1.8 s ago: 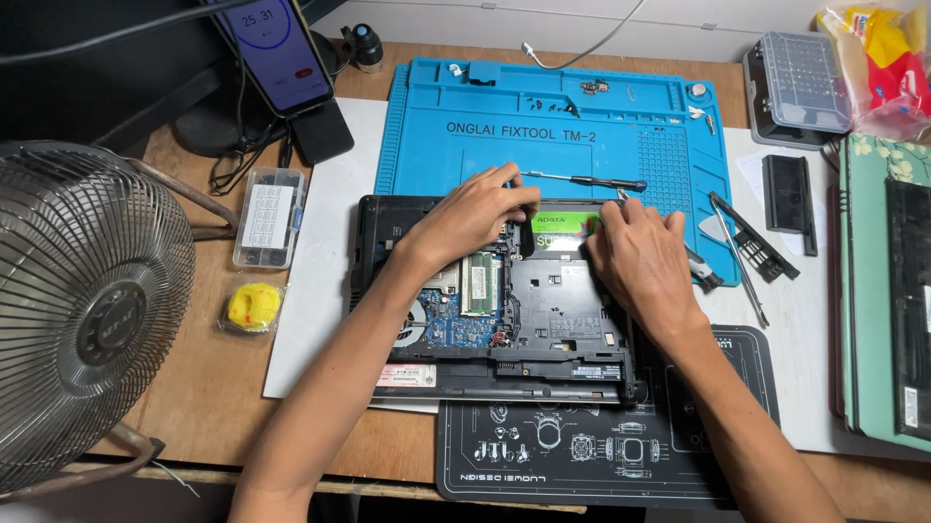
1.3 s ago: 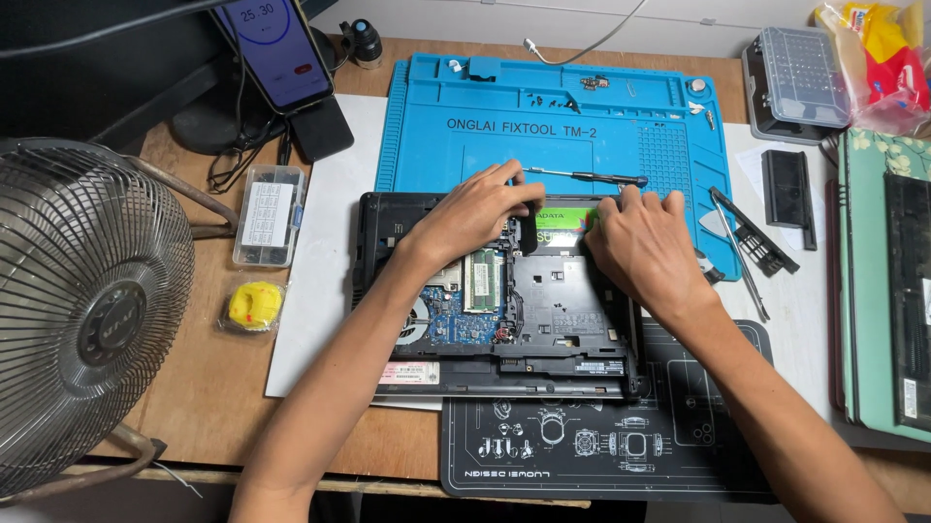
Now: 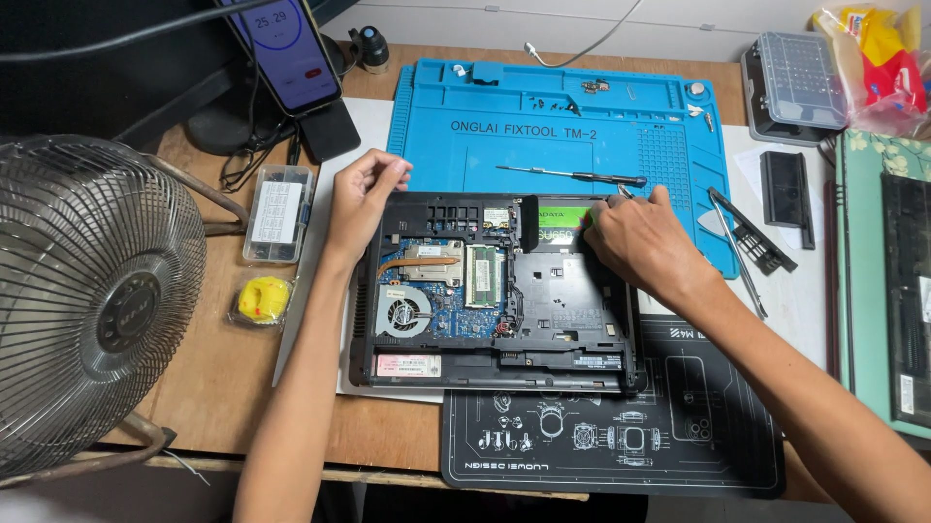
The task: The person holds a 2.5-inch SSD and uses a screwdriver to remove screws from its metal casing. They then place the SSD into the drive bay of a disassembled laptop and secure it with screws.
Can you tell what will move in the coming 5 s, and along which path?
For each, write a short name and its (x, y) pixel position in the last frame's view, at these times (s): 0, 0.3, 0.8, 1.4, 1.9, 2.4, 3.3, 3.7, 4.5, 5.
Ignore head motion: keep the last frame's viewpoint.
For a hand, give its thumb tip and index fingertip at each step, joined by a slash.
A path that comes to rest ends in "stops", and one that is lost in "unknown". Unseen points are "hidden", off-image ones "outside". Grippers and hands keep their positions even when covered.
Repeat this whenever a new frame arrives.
left hand: (402, 160)/(412, 165) (399, 159)/(408, 160) (403, 162)/(409, 160) (410, 170)/(413, 165) (403, 166)/(410, 164) (408, 169)/(416, 169) (407, 170)/(418, 171) (416, 174)/(424, 174) (403, 167)/(413, 165) (403, 165)/(412, 164)
right hand: (595, 225)/(605, 229) (594, 231)/(609, 234) (592, 232)/(605, 237) (592, 237)/(606, 238) (601, 227)/(619, 240) (619, 228)/(626, 245) (604, 232)/(617, 250) (606, 233)/(619, 252) (657, 209)/(660, 234) (642, 215)/(645, 235)

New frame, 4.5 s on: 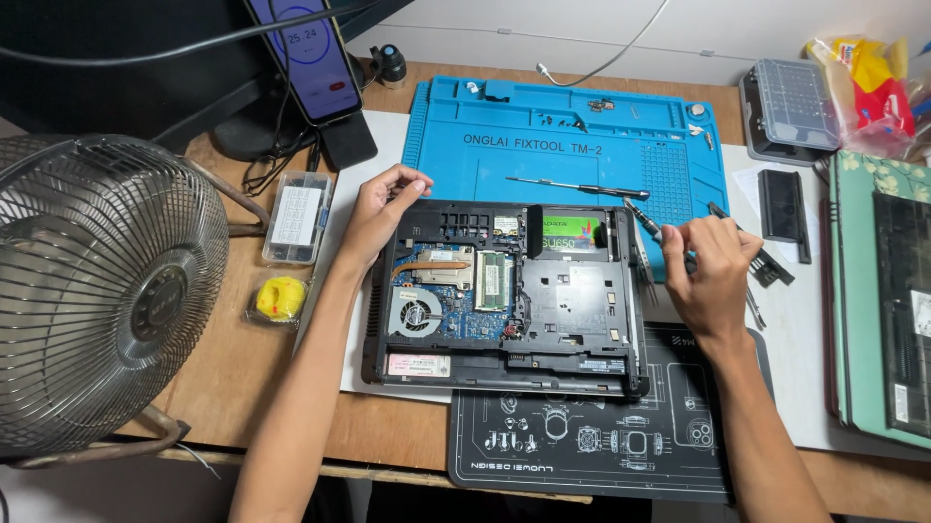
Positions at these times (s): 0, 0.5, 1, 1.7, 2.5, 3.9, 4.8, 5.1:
black screwdriver with blue cap: (580, 187) (580, 187) (580, 187) (580, 187) (580, 187) (658, 243) (655, 250) (649, 252)
left hand: (424, 180)/(433, 179) (425, 178)/(432, 177) (413, 186)/(423, 185) (418, 189)/(427, 190) (418, 179)/(427, 178) (551, 320)/(561, 302) (563, 316)/(554, 307) (562, 314)/(553, 307)
right hand: (669, 226)/(672, 251) (655, 232)/(657, 251) (668, 238)/(671, 253) (684, 248)/(682, 246) (654, 236)/(653, 225) (715, 211)/(713, 200) (712, 217)/(706, 206) (704, 219)/(699, 209)

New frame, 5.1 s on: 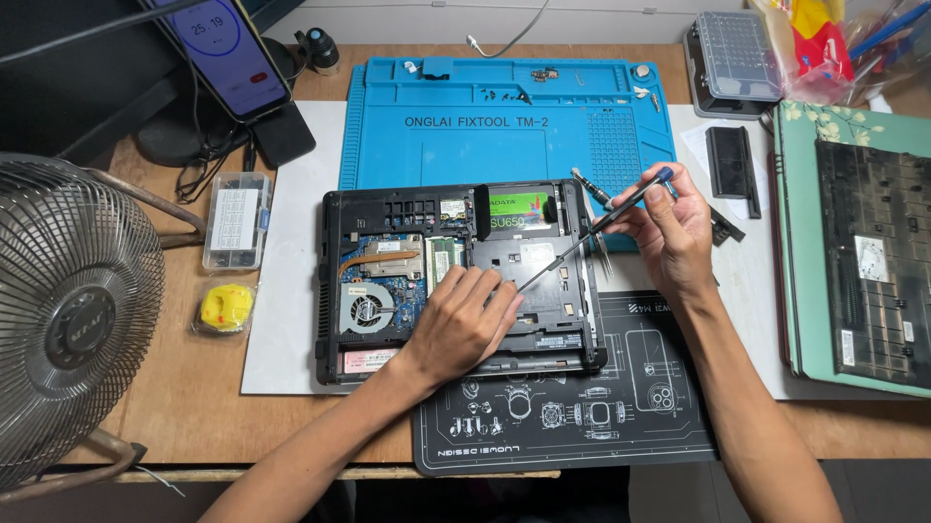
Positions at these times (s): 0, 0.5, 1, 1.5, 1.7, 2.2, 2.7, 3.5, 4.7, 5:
black screwdriver with blue cap: (598, 227) (597, 224) (592, 222) (589, 224) (588, 224) (585, 223) (589, 222) (587, 228) (633, 199) (612, 203)
left hand: (517, 300)/(508, 293) (506, 289)/(504, 287) (505, 283)/(494, 289) (505, 281)/(492, 284) (503, 278)/(490, 285) (499, 272)/(488, 280) (499, 272)/(492, 276) (501, 276)/(489, 281) (526, 295)/(509, 272) (526, 298)/(510, 273)
right hand: (653, 186)/(649, 176) (658, 184)/(655, 172) (639, 198)/(653, 172) (637, 199)/(652, 174) (636, 199)/(650, 176) (633, 199)/(642, 180) (633, 198)/(642, 181) (632, 205)/(643, 183) (671, 202)/(729, 201) (644, 205)/(677, 197)

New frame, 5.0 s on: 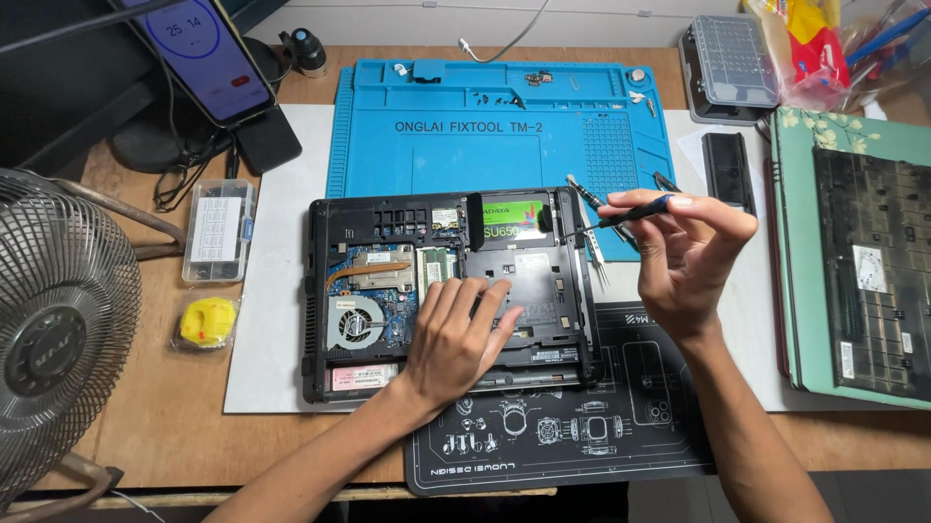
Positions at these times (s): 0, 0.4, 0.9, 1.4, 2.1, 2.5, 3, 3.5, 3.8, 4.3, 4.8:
black screwdriver with blue cap: (611, 221) (600, 213) (604, 212) (590, 209) (591, 222) (578, 225) (578, 225) (639, 200) (608, 180) (578, 161) (585, 159)
left hand: (521, 310)/(504, 285) (506, 304)/(502, 286) (481, 298)/(501, 288) (490, 301)/(502, 298) (476, 287)/(483, 294) (470, 272)/(474, 268) (467, 267)/(470, 260) (509, 302)/(513, 284) (503, 306)/(504, 307) (503, 324)/(505, 315) (498, 324)/(504, 314)
right hand: (641, 218)/(677, 212) (602, 209)/(654, 184) (622, 184)/(679, 169) (605, 194)/(637, 171) (632, 203)/(656, 181) (617, 209)/(638, 188) (618, 212)/(642, 195) (673, 183)/(756, 173) (633, 164)/(687, 137) (582, 158)/(611, 118) (595, 153)/(634, 111)

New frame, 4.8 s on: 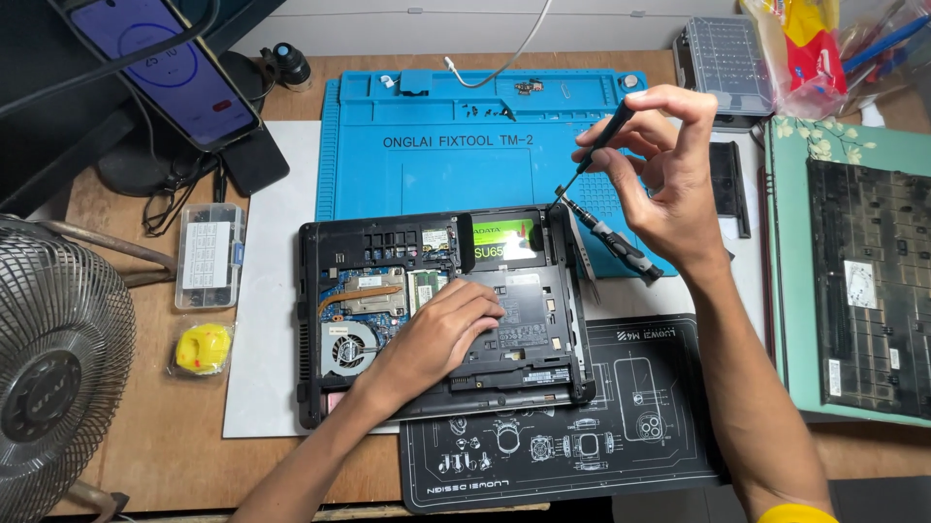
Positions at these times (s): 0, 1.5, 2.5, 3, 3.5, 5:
black screwdriver with blue cap: (586, 160) (576, 167) (595, 136) (572, 119) (563, 117) (494, 142)
left hand: (498, 327)/(504, 316) (493, 322)/(498, 323) (437, 169)/(452, 174) (465, 168)/(451, 163) (463, 164)/(449, 157) (446, 209)/(440, 196)
right hand: (596, 152)/(638, 109) (583, 153)/(610, 124) (606, 118)/(635, 67) (638, 77)/(701, 49) (616, 79)/(683, 64) (520, 121)/(580, 83)

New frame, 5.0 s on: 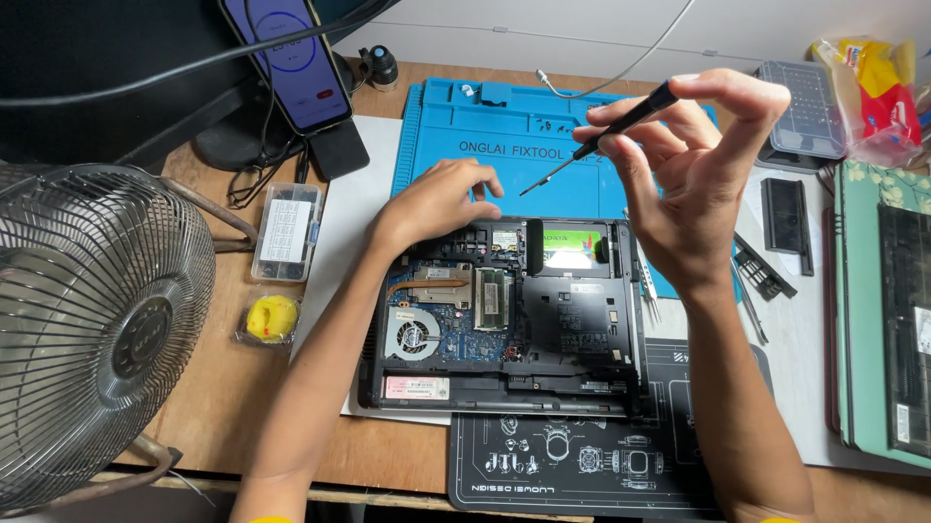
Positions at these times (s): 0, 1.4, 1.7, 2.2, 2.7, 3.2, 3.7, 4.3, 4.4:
black screwdriver with blue cap: (589, 147) (572, 162) (569, 165) (556, 171) stops
left hand: (500, 215)/(495, 204) (479, 219)/(477, 221) stops
right hand: (613, 132)/(683, 100) (579, 149)/(641, 109) (580, 149)/(629, 115) (561, 159)/(589, 125) (559, 158)/(590, 123) (562, 157)/(590, 124) (557, 157)/(589, 125) (546, 155)/(602, 124) (555, 152)/(590, 126)

